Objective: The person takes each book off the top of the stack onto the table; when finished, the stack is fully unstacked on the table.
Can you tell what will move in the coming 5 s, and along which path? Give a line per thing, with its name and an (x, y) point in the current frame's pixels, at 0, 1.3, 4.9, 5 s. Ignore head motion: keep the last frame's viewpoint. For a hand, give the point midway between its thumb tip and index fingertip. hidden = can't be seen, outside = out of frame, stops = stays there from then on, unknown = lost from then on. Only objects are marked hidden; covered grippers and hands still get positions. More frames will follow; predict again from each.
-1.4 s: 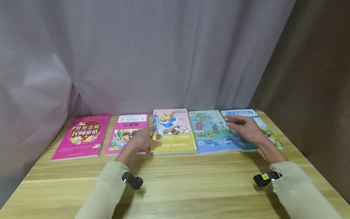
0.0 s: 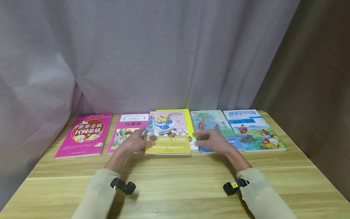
pink and yellow Alice in Wonderland book: (168, 131) (154, 134) (60, 191) (60, 191)
left hand: (157, 134) (143, 133) (63, 179) (75, 169)

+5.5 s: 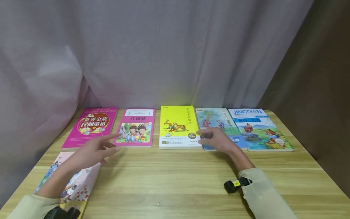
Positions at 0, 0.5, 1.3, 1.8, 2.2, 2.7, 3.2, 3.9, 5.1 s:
yellow book with tiger cover: (179, 126) (179, 126) (179, 126) (179, 126) (177, 126) (177, 126) (174, 127) (170, 128) (141, 136)
left hand: (128, 141) (155, 133) (170, 128) (173, 131) (171, 132) (171, 131) (167, 130) (163, 126) (129, 136)

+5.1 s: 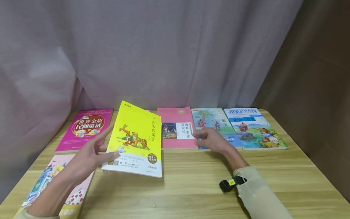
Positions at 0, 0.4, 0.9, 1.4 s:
yellow book with tiger cover: (136, 137) (126, 158) (122, 180) hidden
left hand: (124, 137) (113, 159) (106, 186) unknown

